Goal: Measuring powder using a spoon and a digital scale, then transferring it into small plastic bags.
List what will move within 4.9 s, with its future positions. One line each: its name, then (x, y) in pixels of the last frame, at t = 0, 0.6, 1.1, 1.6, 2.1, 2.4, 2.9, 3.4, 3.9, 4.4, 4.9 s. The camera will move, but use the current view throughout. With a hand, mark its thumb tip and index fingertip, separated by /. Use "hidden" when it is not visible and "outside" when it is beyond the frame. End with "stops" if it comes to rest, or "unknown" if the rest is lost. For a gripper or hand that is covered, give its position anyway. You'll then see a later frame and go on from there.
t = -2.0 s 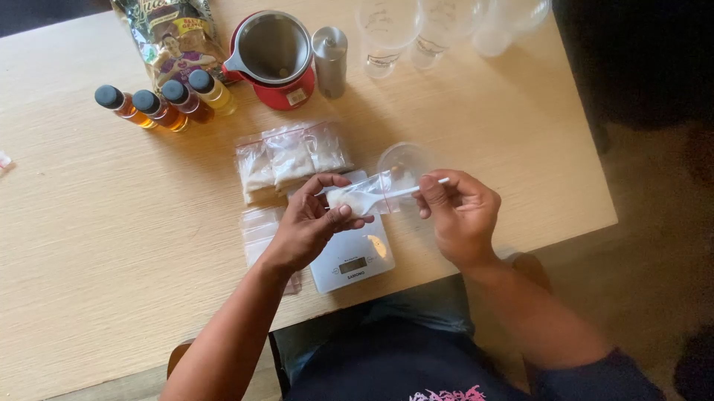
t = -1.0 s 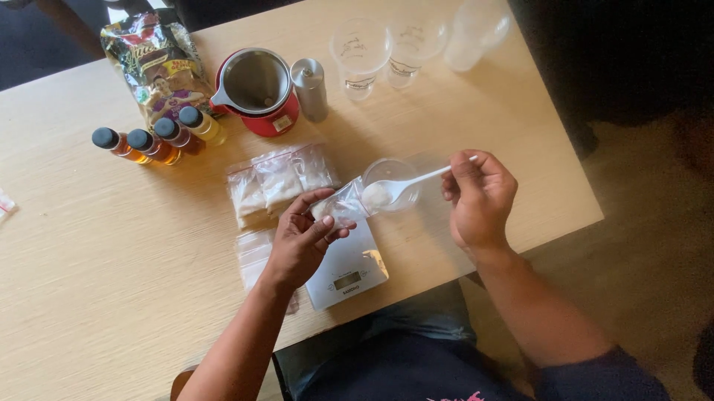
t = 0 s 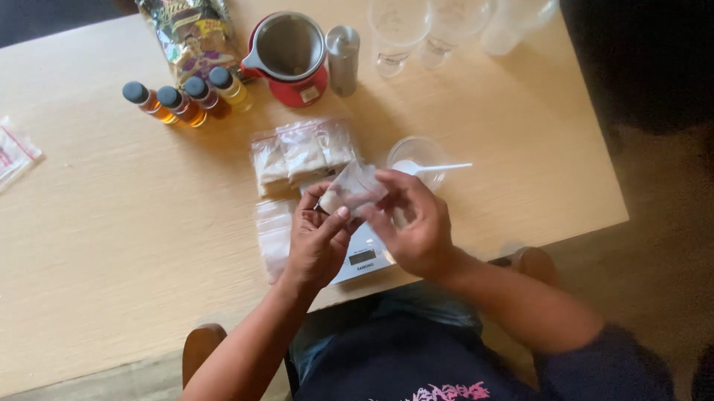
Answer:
small zip bag of powder: (353, 192) (350, 207) (350, 207) (350, 207) (349, 202) (335, 208) (334, 226) (317, 213) (299, 184) (329, 137) (339, 143)
left hand: (346, 208)/(334, 184) (304, 208)/(295, 193) (325, 211)/(321, 193) (337, 216)/(331, 199) (339, 219)/(339, 201) (332, 219)/(322, 202) (325, 220)/(328, 225) (311, 220)/(308, 205) (282, 189)/(261, 170) (296, 192)/(278, 164) (240, 193)/(233, 184)
right hand: (365, 214)/(378, 178) (381, 195)/(380, 178) (399, 192)/(400, 180) (393, 195)/(393, 186) (352, 211)/(350, 184) (352, 210)/(347, 199) (341, 228)/(335, 208) (331, 215)/(335, 195) (302, 203)/(303, 175) (325, 156)/(326, 139) (300, 190)/(302, 190)

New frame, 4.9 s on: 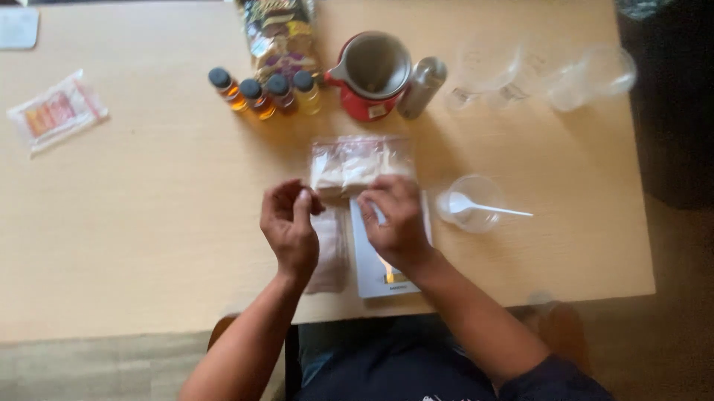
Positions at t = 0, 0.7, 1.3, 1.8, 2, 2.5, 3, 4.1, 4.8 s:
small clear zip bag: hidden hidden (318, 257) (395, 222) (404, 225) (391, 207) (390, 218) (390, 211) (396, 218)
left hand: (304, 191)/(300, 182) (296, 202)/(288, 189) (275, 193)/(272, 186) (383, 223)/(390, 217) (393, 226)/(401, 222) (390, 224)/(392, 232) (400, 232)/(396, 239) (394, 228)/(398, 231) (399, 234)/(404, 235)
right hand: (360, 200)/(362, 200) (317, 266)/(322, 270) (324, 250)/(330, 254) (412, 226)/(410, 226) (418, 228)/(418, 227) (397, 246)/(399, 233) (401, 240)/(398, 229) (402, 230)/(398, 213) (407, 224)/(399, 225)

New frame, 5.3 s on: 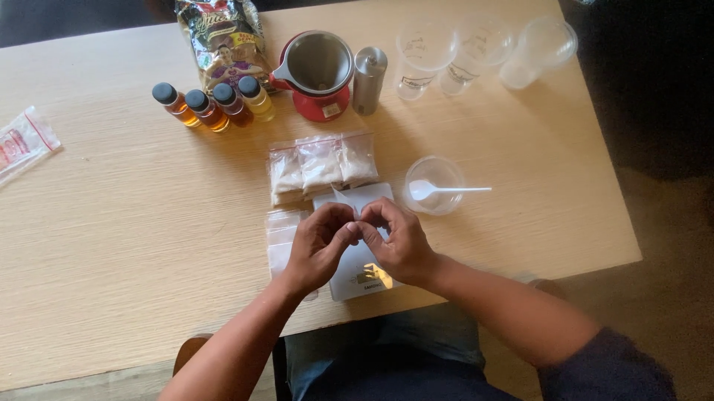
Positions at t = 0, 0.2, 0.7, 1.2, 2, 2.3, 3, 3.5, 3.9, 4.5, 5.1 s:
white plastic spoon: (448, 189) (448, 189) (448, 189) (448, 189) (448, 189) (448, 189) (448, 189) (446, 192) (413, 204) (390, 197) (405, 202)
small clear zip bag: (348, 205) (345, 205) (353, 217) (364, 216) (351, 222) (344, 221) (353, 222) (403, 225) (375, 237) (372, 228) (373, 229)
clear plastic cup with powder: (433, 185) (433, 185) (433, 185) (433, 185) (433, 185) (433, 185) (433, 185) (429, 193) (389, 198) (379, 186) (381, 196)
left hand: (350, 223)/(357, 214) (352, 223)/(359, 215) (348, 221)/(354, 220) (369, 235)/(359, 194) (362, 239)/(355, 204) (362, 235)/(350, 204) (367, 235)/(359, 202) (422, 240)/(423, 196) (382, 238)/(380, 222) (376, 224)/(376, 213) (376, 226)/(377, 213)
right hand: (357, 225)/(357, 221) (359, 224)/(363, 216) (360, 224)/(360, 214) (363, 225)/(366, 211) (369, 224)/(356, 231) (368, 226)/(356, 231) (493, 186)/(557, 177) (454, 186)/(464, 176) (418, 222)/(415, 210) (392, 229)/(389, 225) (411, 216)/(406, 211)

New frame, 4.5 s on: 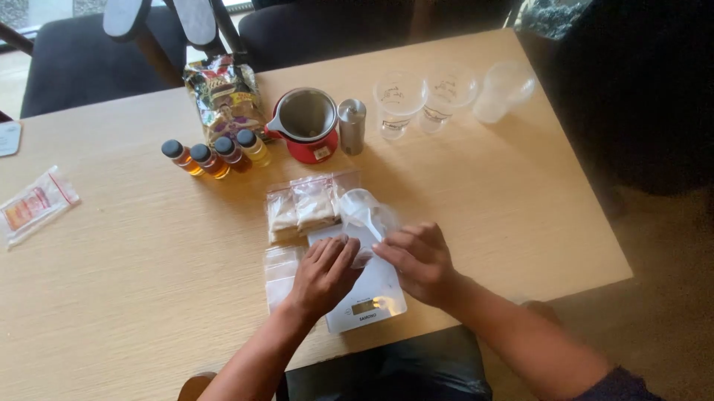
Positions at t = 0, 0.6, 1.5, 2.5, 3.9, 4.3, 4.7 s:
white plastic spoon: (373, 227) (387, 231) (407, 221) (451, 218) (399, 256) (373, 272) (449, 223)
small clear zip bag: (360, 257) (362, 258) (359, 264) (380, 268) (365, 264) stops
clear plastic cup with powder: (366, 217) (369, 226) (374, 227) (418, 229) stops
left hand: (365, 254)/(362, 243) (366, 255)/(364, 243) (373, 258)/(367, 237) (398, 272)/(381, 235) (387, 279)/(376, 226) (378, 268)/(372, 235) (379, 267)/(372, 228)
right hand: (377, 256)/(372, 253) (394, 243)/(388, 240) (428, 213)/(421, 215) (475, 201)/(465, 207) (412, 253)/(402, 253) (383, 289)/(376, 287) (464, 219)/(454, 222)

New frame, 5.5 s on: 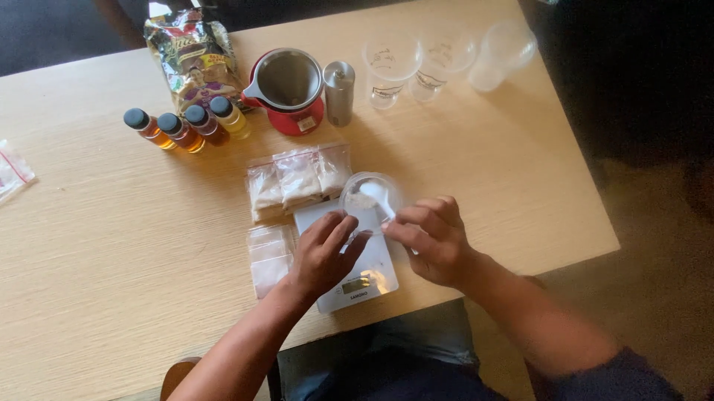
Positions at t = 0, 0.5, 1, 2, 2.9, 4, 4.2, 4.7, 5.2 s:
white plastic spoon: (387, 208) (368, 213) (371, 204) (367, 199) (365, 197) (367, 205) (360, 206) (369, 202) (363, 207)
clear plastic cup with powder: (371, 200) (366, 196) (363, 189) (354, 186) (353, 188) (355, 197) (354, 194) (355, 196) (359, 198)
left hand: (366, 229)/(362, 225) (358, 223)/(357, 223) (356, 222)/(354, 218) (349, 218)/(347, 215) (350, 223)/(347, 219) (357, 225)/(356, 228) (354, 222)/(355, 224) (359, 225)/(360, 229) (358, 225)/(360, 231)
right hand: (394, 232)/(386, 233) (385, 232)/(375, 238) (386, 231)/(376, 231) (390, 229)/(375, 227) (381, 228)/(370, 226) (380, 227)/(365, 222) (374, 232)/(363, 227) (376, 227)/(365, 218) (370, 230)/(359, 223)

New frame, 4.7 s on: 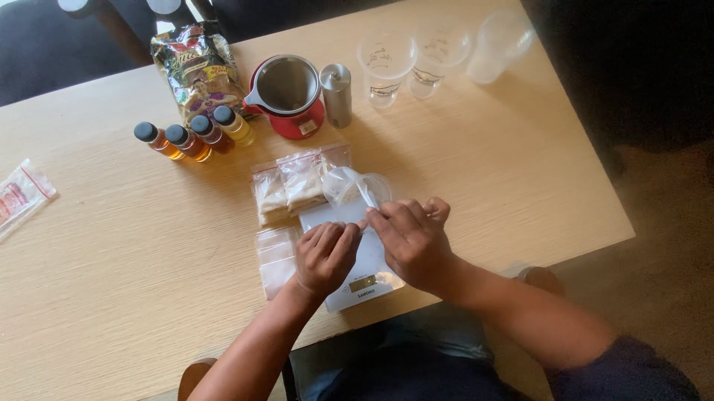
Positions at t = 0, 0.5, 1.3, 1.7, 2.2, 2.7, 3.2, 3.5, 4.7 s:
white plastic spoon: (369, 199) (364, 205) (368, 201) (367, 202) (365, 204) (369, 204) (386, 202) (396, 199) (404, 197)
small clear zip bag: hidden hidden hidden hidden hidden hidden (347, 243) (343, 248) (317, 252)
clear plastic cup with powder: (357, 195) (360, 197) (357, 194) (357, 195) (355, 196) (359, 198) (361, 201) (362, 205) (361, 211)
left hand: (361, 223)/(362, 226) (360, 224)/(362, 229) (357, 222)/(357, 227) (357, 224)/(358, 228) (358, 222)/(359, 228) (359, 221)/(362, 223) (362, 229)/(360, 223) (360, 237)/(351, 223) (359, 262)/(315, 203)
right hand: (378, 225)/(366, 215) (372, 228)/(360, 221) (374, 235)/(363, 221) (374, 232)/(363, 220) (380, 225)/(367, 222) (385, 219)/(377, 216) (400, 195)/(397, 195) (416, 184)/(412, 184) (430, 178)/(422, 183)

